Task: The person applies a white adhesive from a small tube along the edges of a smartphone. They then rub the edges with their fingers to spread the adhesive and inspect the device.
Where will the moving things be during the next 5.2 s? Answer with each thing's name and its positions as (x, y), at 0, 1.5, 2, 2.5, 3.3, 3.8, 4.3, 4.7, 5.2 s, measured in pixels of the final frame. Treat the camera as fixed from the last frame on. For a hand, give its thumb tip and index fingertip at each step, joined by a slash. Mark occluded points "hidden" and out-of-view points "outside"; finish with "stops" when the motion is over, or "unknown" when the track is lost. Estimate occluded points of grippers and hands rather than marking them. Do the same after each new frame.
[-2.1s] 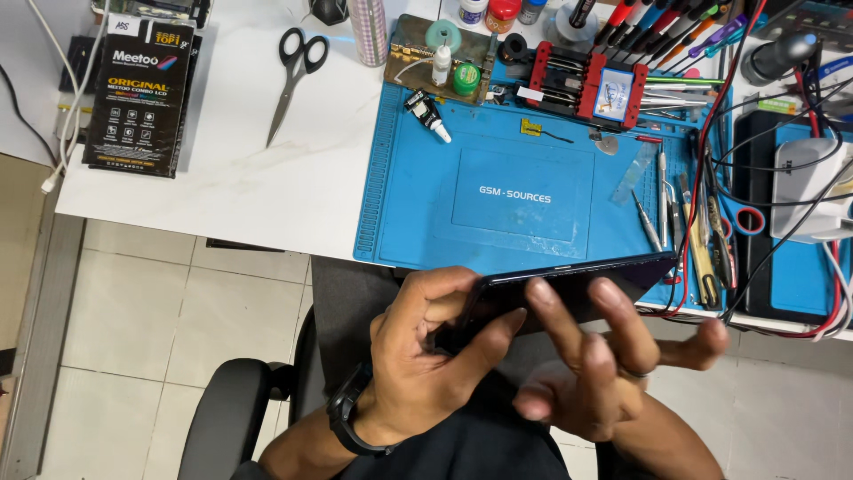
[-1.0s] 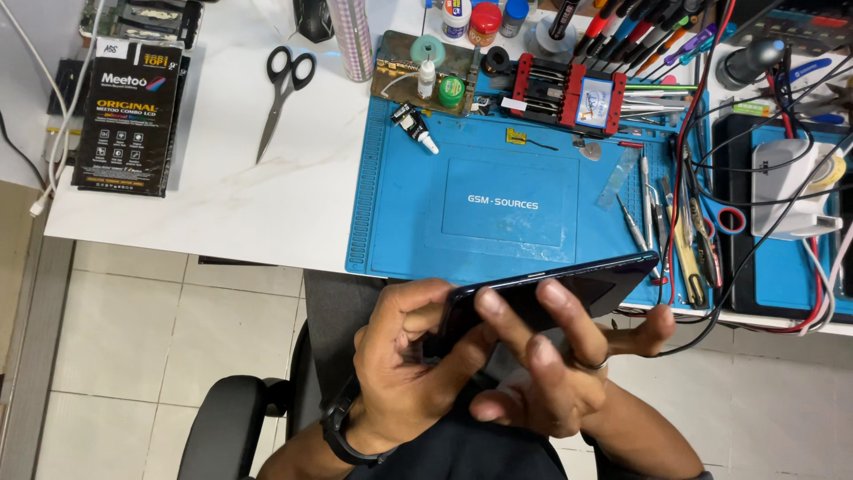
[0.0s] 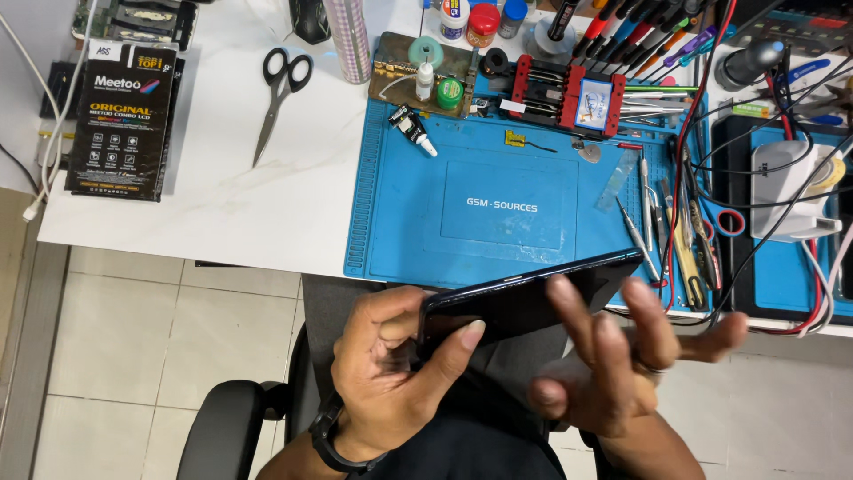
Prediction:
black smartphone: (524, 304) (524, 304) (497, 302) (496, 307) (484, 302) (481, 303) (524, 318) (518, 328) (516, 328)
left hand: (474, 334)/(427, 297) (456, 344)/(418, 308) (437, 334)/(389, 307) (436, 341)/(384, 314) (429, 333)/(375, 314) (424, 333)/(372, 309) (473, 365)/(437, 293) (507, 353)/(486, 289) (504, 354)/(484, 291)
right hand: (554, 399)/(596, 329) (465, 415)/(485, 375) (583, 361)/(627, 307) (542, 359)/(578, 314) (578, 340)/(625, 287) (511, 353)/(539, 298) (598, 291)/(709, 177) (543, 362)/(591, 317) (513, 386)/(551, 319)

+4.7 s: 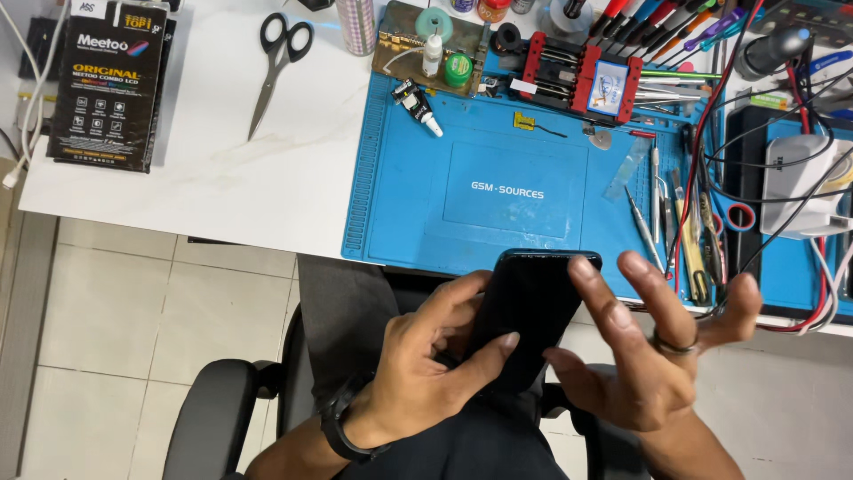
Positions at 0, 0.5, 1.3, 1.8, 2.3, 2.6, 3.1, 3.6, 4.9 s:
black smartphone: (525, 317) (523, 318) (527, 314) (516, 311) (515, 314) (512, 316) (500, 316) (462, 310) (509, 299)
left hand: (512, 343)/(493, 276) (509, 344)/(491, 278) (511, 344)/(490, 284) (500, 341)/(477, 283) (494, 342)/(484, 290) (495, 343)/(484, 290) (488, 341)/(467, 283) (457, 337)/(414, 284) (490, 314)/(481, 288)
right hand: (550, 354)/(604, 309) (519, 378)/(564, 310) (577, 354)/(622, 284) (592, 377)/(597, 292) (504, 402)/(495, 338) (509, 389)/(507, 323) (569, 383)/(585, 281) (593, 351)/(682, 263) (481, 422)/(502, 324)

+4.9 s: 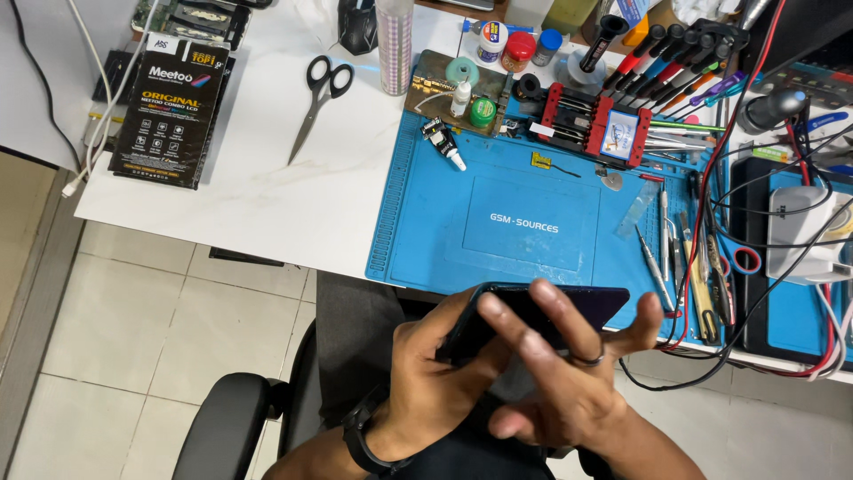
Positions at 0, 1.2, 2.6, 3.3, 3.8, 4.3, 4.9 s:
black smartphone: (530, 320) (530, 321) (538, 325) (514, 317) (509, 315) (498, 311) (480, 312)
left hand: (512, 333)/(504, 309) (514, 340)/(509, 293) (504, 336)/(490, 308) (478, 331)/(463, 306) (472, 333)/(453, 306) (464, 330)/(448, 314) (446, 328)/(424, 323)
right hand: (504, 433)/(527, 339) (497, 412)/(520, 354) (482, 410)/(515, 346) (515, 394)/(546, 323) (495, 388)/(536, 328) (523, 380)/(572, 326) (583, 356)/(639, 304)

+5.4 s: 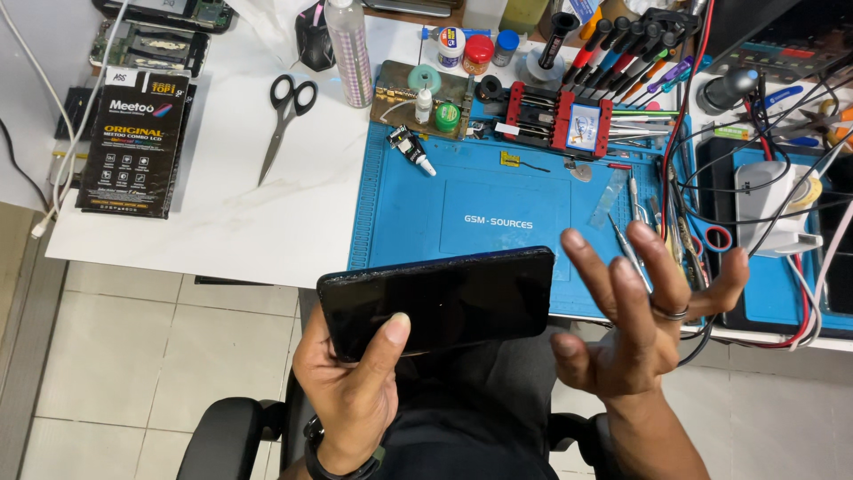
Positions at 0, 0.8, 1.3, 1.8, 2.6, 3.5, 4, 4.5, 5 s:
black smartphone: (437, 304) (460, 305) (422, 295) (429, 298) (449, 312) (439, 307) (436, 304) (428, 298) (425, 291)
left hand: (400, 319)/(385, 311) (426, 325)/(409, 300) (382, 308)/(366, 298) (385, 306)/(374, 290) (395, 305)/(395, 281) (394, 310)/(383, 297) (391, 310)/(382, 294) (384, 306)/(373, 286) (381, 299)/(371, 281)
right hand: (563, 338)/(611, 267) (447, 379)/(469, 307) (583, 334)/(612, 281) (584, 347)/(594, 300) (627, 363)/(636, 311) (628, 377)/(630, 333) (617, 382)/(625, 350) (590, 372)/(600, 342) (599, 404)/(602, 379)

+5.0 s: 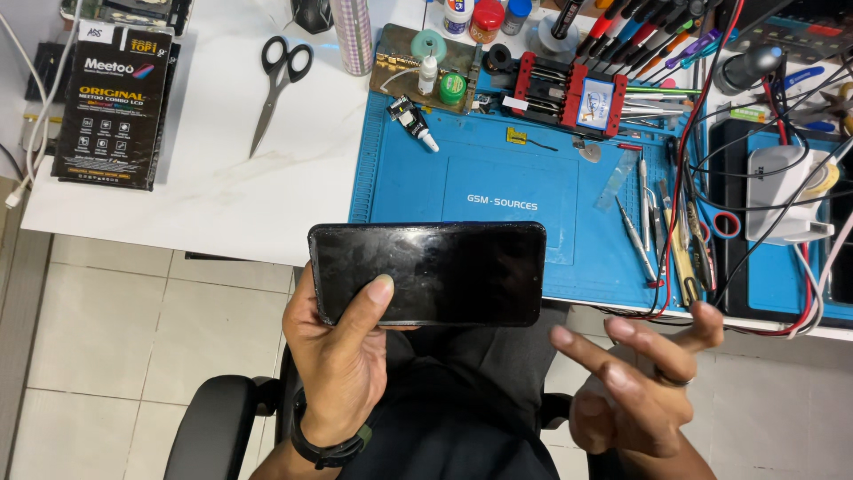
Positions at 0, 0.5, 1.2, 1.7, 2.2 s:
black smartphone: (428, 275) (427, 272) (428, 277) (438, 276) (469, 301)
left hand: (382, 282)/(370, 263) (383, 278)/(369, 257) (384, 284)/(371, 270) (401, 282)/(386, 281) (466, 309)/(460, 275)
right hand: (608, 395)/(614, 371) (587, 375)/(588, 341) (578, 360)/(589, 325) (611, 397)/(622, 353) (474, 364)/(523, 305)

